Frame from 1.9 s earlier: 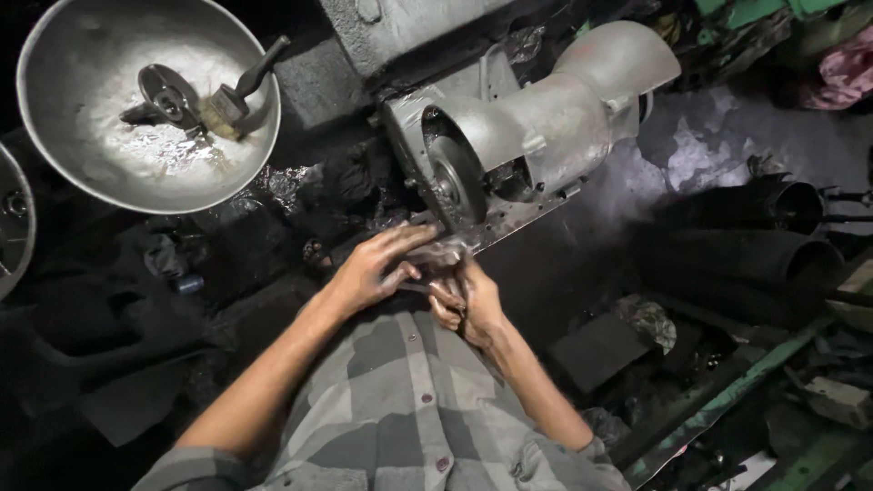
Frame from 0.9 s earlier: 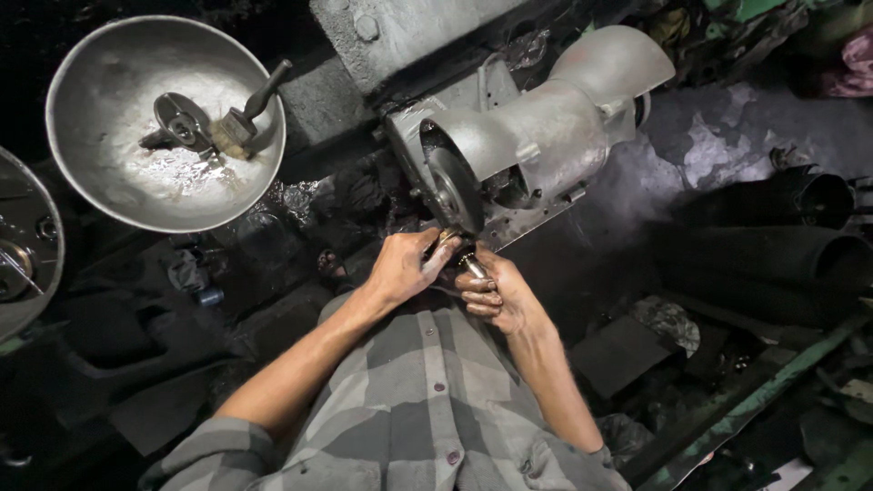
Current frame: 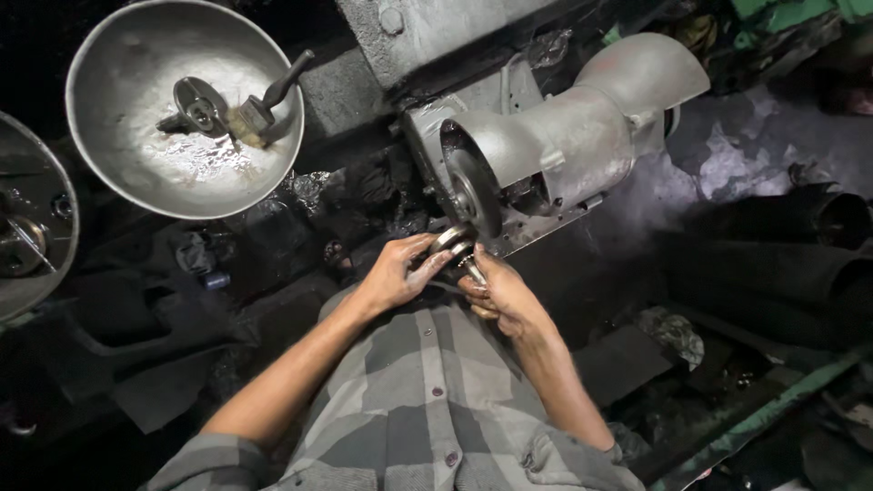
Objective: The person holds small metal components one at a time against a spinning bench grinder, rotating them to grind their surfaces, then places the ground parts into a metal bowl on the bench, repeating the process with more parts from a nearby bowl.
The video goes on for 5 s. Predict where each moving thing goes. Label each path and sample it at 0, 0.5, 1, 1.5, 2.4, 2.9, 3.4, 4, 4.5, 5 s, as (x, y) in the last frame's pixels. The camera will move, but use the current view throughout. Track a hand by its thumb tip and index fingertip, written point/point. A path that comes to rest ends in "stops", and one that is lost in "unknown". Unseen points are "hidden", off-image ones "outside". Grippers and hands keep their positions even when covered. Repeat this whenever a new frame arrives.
metal crankshaft half with bearing: (457, 245) (469, 250) (455, 253) (460, 245) (454, 245) (460, 244) (466, 261) (467, 246) (465, 263) (472, 251)
left hand: (449, 257)/(448, 242) (468, 252)/(461, 246) (443, 269)/(445, 251) (454, 251)/(451, 246) (443, 261)/(445, 242) (456, 245)/(450, 239) (450, 281)/(455, 254) (459, 248)/(448, 245) (450, 283)/(451, 261) (464, 256)/(457, 247)
right hand: (479, 244)/(463, 267) (495, 249)/(482, 274) (480, 249)/(464, 279) (482, 249)/(471, 270) (476, 243)/(468, 275) (483, 243)/(474, 271) (490, 259)/(475, 283) (488, 243)/(479, 276) (492, 260)/(475, 278) (496, 254)/(491, 275)

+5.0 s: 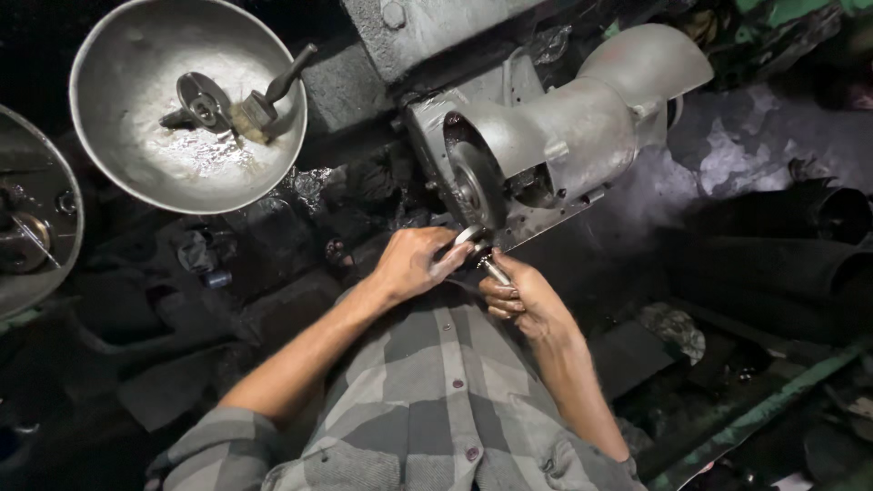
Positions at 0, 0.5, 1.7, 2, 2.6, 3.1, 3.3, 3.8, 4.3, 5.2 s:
metal crankshaft half with bearing: (475, 245) (463, 249) (488, 250) (491, 241) (469, 228) (483, 232) (479, 230) (473, 235) (485, 245) (502, 245)
left hand: (467, 250)/(460, 241) (453, 275)/(453, 254) (471, 253)/(489, 265) (477, 244)/(484, 237) (449, 225)/(460, 228) (460, 206)/(470, 225) (454, 201)/(462, 224) (448, 218)/(470, 229) (446, 204)/(478, 229) (476, 246)/(492, 251)
right hand: (499, 248)/(494, 269) (490, 250)/(484, 270) (510, 249)/(507, 254) (514, 247)/(508, 236) (489, 235)/(485, 226) (495, 251)/(500, 232) (489, 249)/(494, 231) (489, 250)/(494, 236) (473, 270)/(488, 237) (516, 271)/(514, 256)

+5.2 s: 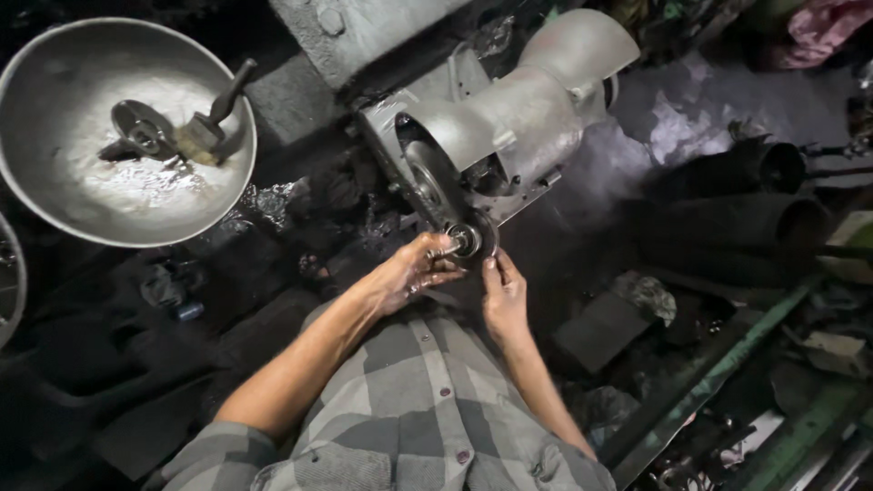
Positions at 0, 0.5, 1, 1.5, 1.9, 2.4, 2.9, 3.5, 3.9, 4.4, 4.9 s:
metal crankshaft half with bearing: (471, 237) (445, 230) (458, 234) (436, 236) (457, 240) (431, 217) (465, 244) (438, 225) (453, 241) (440, 223) (460, 235)
left hand: (445, 241)/(461, 244) (426, 232)/(445, 239) (450, 238)/(460, 237) (420, 235)/(440, 242) (412, 209)/(454, 237) (404, 201)/(442, 218) (415, 223)/(451, 237) (404, 208)/(451, 226) (440, 245)/(450, 237) (421, 222)/(450, 230) (453, 246)/(462, 236)
right hand: (488, 261)/(484, 247) (470, 240)/(464, 238) (487, 241)/(477, 236) (466, 236)/(455, 231) (459, 265)/(459, 241) (457, 226)/(461, 208) (461, 275)/(468, 242) (456, 235)/(455, 211) (470, 258)/(467, 236) (464, 226)/(459, 218) (484, 234)/(475, 222)

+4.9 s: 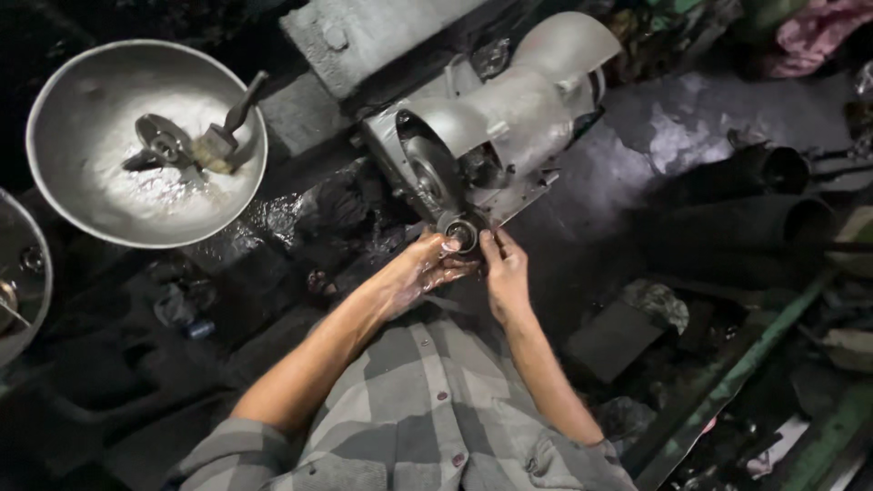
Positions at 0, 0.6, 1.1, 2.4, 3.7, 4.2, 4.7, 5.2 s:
metal crankshaft half with bearing: (462, 233) (427, 226) (465, 232) (459, 233) (478, 225) (442, 222) (452, 241) (456, 236)
left hand: (455, 242)/(465, 234) (416, 230)/(433, 231) (417, 215)/(453, 233) (408, 204)/(454, 218) (464, 240)/(468, 217) (432, 229)/(444, 230) (438, 252)/(443, 227) (413, 219)/(441, 228)
right hand: (485, 232)/(477, 221) (449, 223)/(442, 219) (459, 259)/(463, 230) (455, 265)/(454, 238) (494, 233)/(484, 227) (464, 224)/(457, 224) (473, 242)/(466, 235) (458, 260)/(461, 229)

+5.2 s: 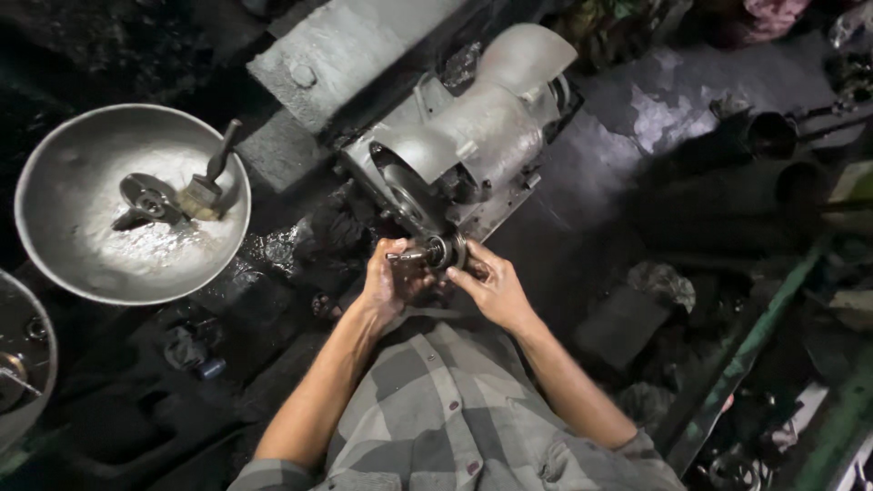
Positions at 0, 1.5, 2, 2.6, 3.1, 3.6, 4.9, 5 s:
left hand: (402, 240)/(431, 244) (428, 252)/(440, 244) (444, 268)/(443, 240) (420, 248)/(440, 244) (419, 249)/(446, 249) (397, 230)/(438, 242) (432, 270)/(429, 257) (447, 281)/(436, 251)
right hand: (451, 274)/(450, 243) (463, 238)/(459, 228) (481, 244)/(473, 238) (458, 234)/(451, 232) (463, 268)/(460, 246) (447, 259)/(442, 245) (456, 245)/(450, 246) (472, 247)/(466, 251)

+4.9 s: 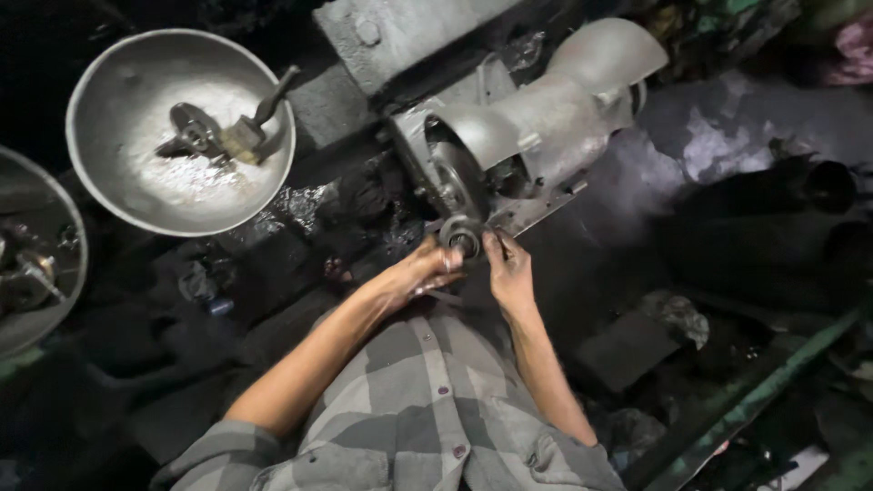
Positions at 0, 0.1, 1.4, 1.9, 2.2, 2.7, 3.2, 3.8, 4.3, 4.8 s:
metal crankshaft half with bearing: (464, 240) (477, 251) (481, 242) (465, 233) (496, 226) (494, 229) (492, 233) (492, 227) stops
left hand: (458, 257)/(455, 243) (472, 271)/(464, 239) (432, 215)/(482, 229) (435, 218)/(475, 227) (446, 226)/(497, 224) (447, 223)/(495, 220) (461, 239)/(487, 229) (454, 233)/(492, 220) (458, 238)/(493, 225) (452, 229)/(498, 226)
right hand: (487, 236)/(480, 236) (503, 241)/(495, 244) (477, 264)/(477, 243) (480, 244)/(478, 230) (499, 243)/(501, 220) (497, 246)/(505, 221) (509, 238)/(514, 223) (508, 235)/(515, 221) (506, 231)/(511, 216) (505, 237)/(511, 229)

